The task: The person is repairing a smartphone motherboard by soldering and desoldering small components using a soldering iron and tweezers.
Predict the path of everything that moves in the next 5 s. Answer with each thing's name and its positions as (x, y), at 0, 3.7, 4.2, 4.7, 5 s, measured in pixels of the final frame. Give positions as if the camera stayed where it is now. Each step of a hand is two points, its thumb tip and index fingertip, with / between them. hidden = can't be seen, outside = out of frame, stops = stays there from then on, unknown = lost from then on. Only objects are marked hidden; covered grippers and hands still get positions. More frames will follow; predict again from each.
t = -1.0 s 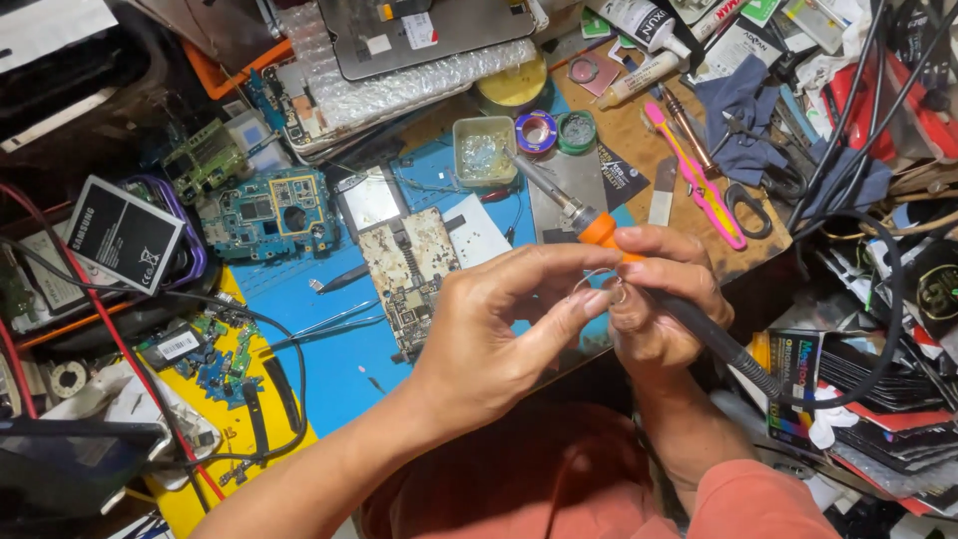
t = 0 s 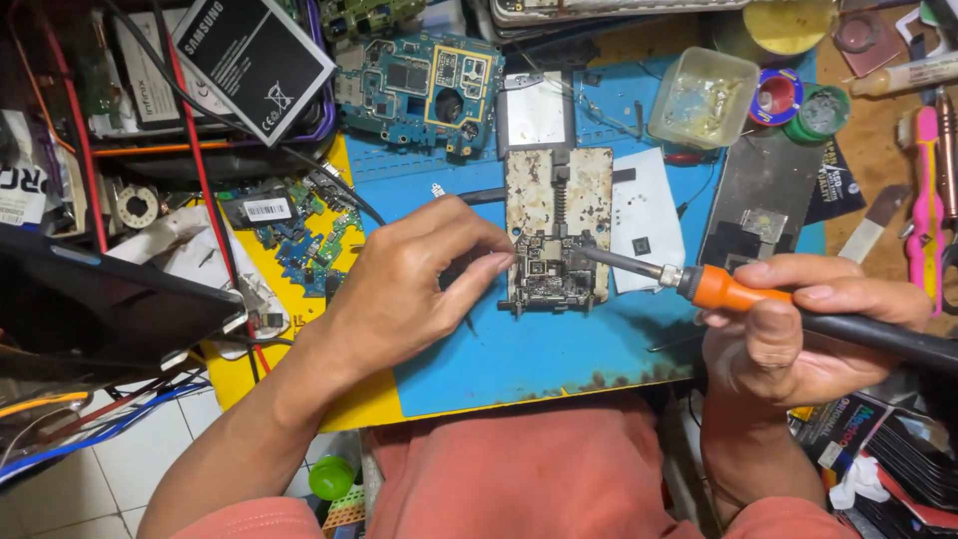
thin solder wick wire: (522, 256) (465, 276) (529, 288) (557, 300) (584, 311)
left hand: (507, 254)/(506, 253) (450, 279)/(452, 268) (515, 292)/(521, 276) (547, 293)/(546, 293) (574, 305)/(573, 307)

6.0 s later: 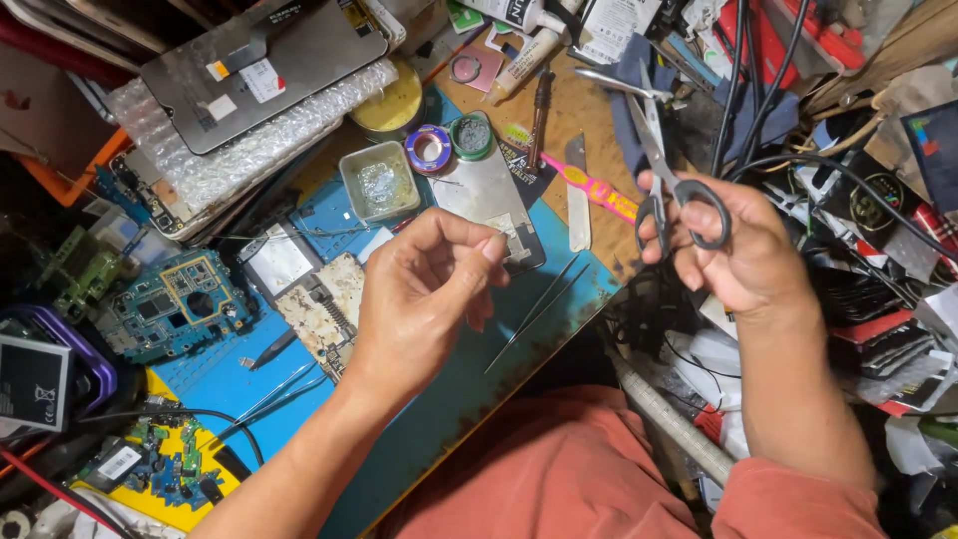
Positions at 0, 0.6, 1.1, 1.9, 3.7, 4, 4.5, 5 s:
orange and black soldering iron: hidden hidden hidden hidden hidden (470, 296) (387, 287) (393, 271)
thin solder wick wire: (506, 240) (584, 157) (616, 112) (623, 121) (291, 393) (281, 397) (297, 392) (304, 388)
black-handled scissors: (665, 177) (680, 123) (652, 150) (677, 120) (629, 125) (629, 125) hidden hidden
left hand: (496, 245)/(496, 259) (577, 164)/(574, 180) (606, 99)/(601, 116) (608, 109)/(604, 128) (269, 400)/(277, 405) (269, 414)/(273, 406) (288, 403)/(289, 402) (299, 400)/(295, 405)
right hand: (683, 220)/(645, 184) (715, 145)/(664, 146) (671, 200)/(650, 167) (666, 160)/(665, 127) unknown

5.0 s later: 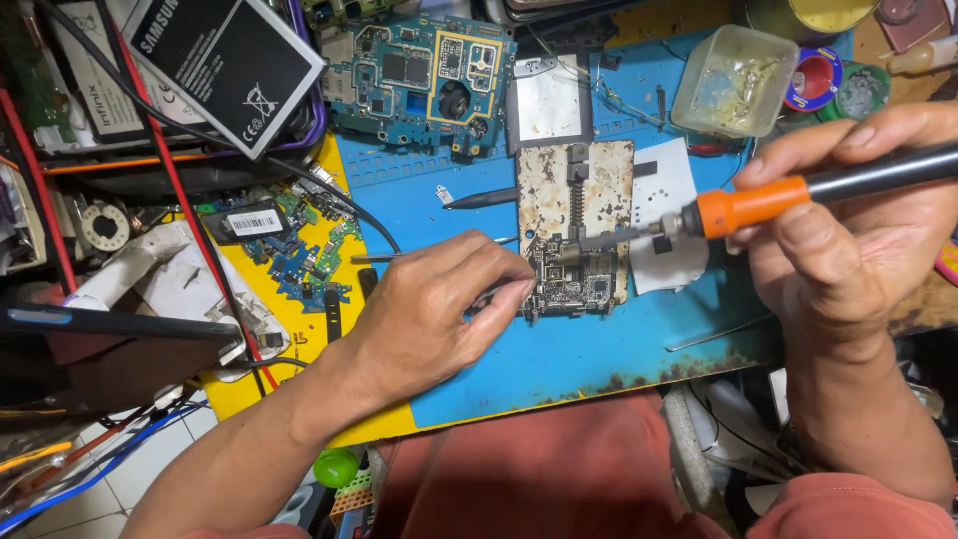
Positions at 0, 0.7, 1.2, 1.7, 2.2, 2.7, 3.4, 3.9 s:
orange and black soldering iron: (742, 207) (701, 241) (688, 232) (686, 230) stops
right hand: (797, 203)/(855, 156) (734, 199)/(781, 193) (723, 186)/(767, 180) (721, 181)/(762, 178) (716, 176)/(752, 172) stops

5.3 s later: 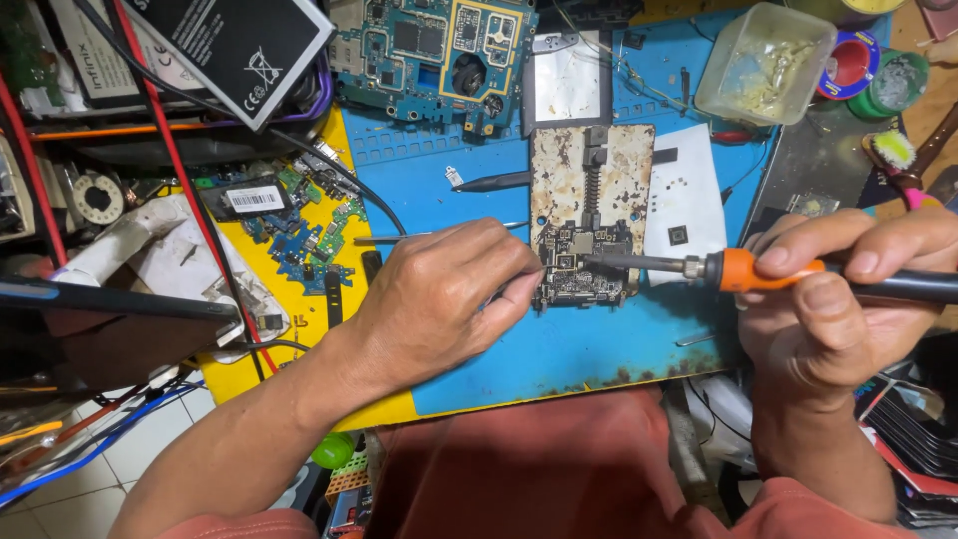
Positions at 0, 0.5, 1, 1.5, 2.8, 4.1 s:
orange and black soldering iron: (745, 271) (748, 273) (718, 301) (710, 302) (711, 295) (717, 282)
right hand: (808, 269)/(865, 264) (783, 276)/(842, 259) (754, 299)/(821, 299) (742, 299)/(808, 298) (741, 290)/(796, 288) (765, 284)/(816, 280)

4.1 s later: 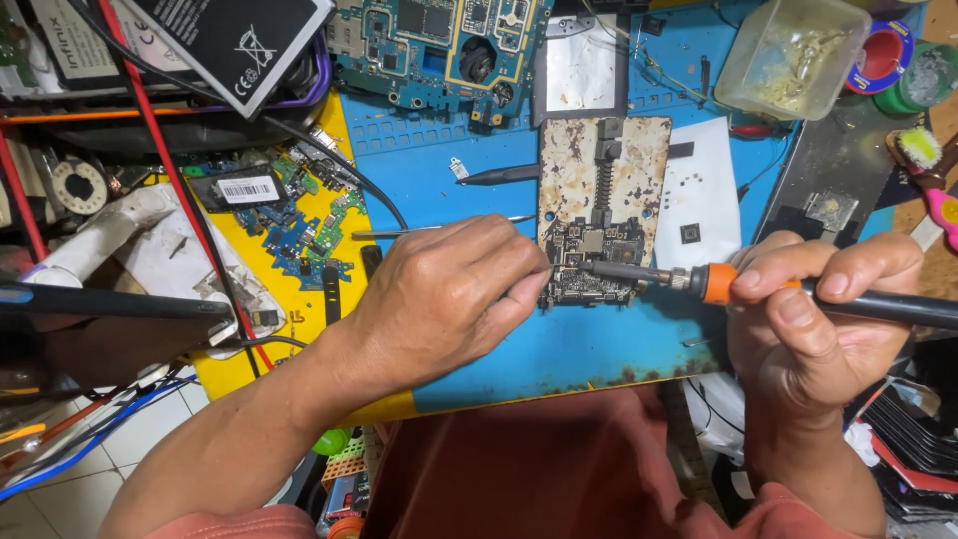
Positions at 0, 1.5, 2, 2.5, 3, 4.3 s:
orange and black soldering iron: (730, 284) (755, 284) (740, 282) (739, 275) stops
right hand: (782, 288)/(835, 285) (805, 290)/(866, 285) (795, 265)/(837, 276) (799, 261)/(843, 273) (791, 260)/(837, 258) (796, 254)/(838, 259)

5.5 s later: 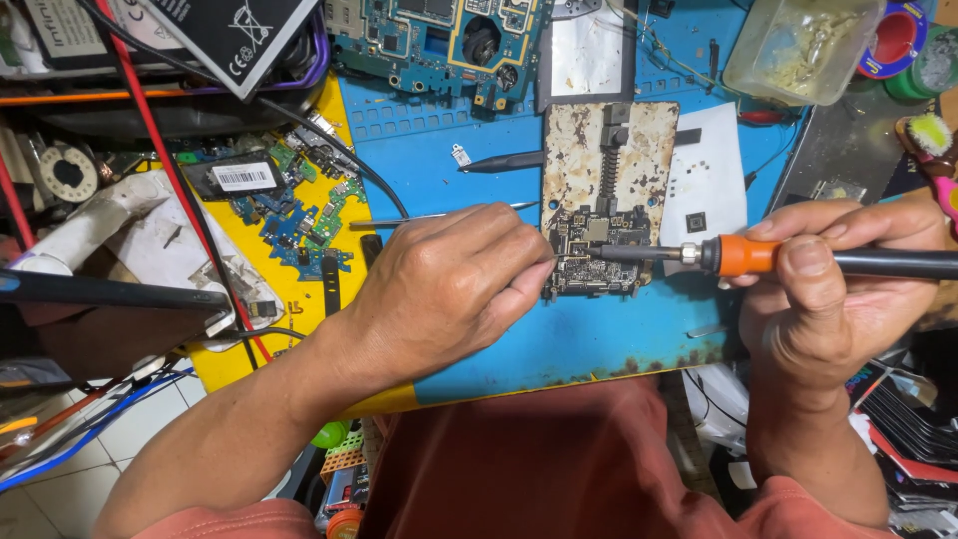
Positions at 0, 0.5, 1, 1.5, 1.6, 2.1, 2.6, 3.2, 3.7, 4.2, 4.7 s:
orange and black soldering iron: (745, 256) (746, 256) (774, 204) (742, 209) (743, 207) (738, 201) stops
right hand: (801, 236)/(846, 235) (802, 236)/(847, 233) (849, 175)/(893, 156) (809, 160)/(859, 144) (808, 157)/(858, 141) (790, 151)/(842, 136) stops

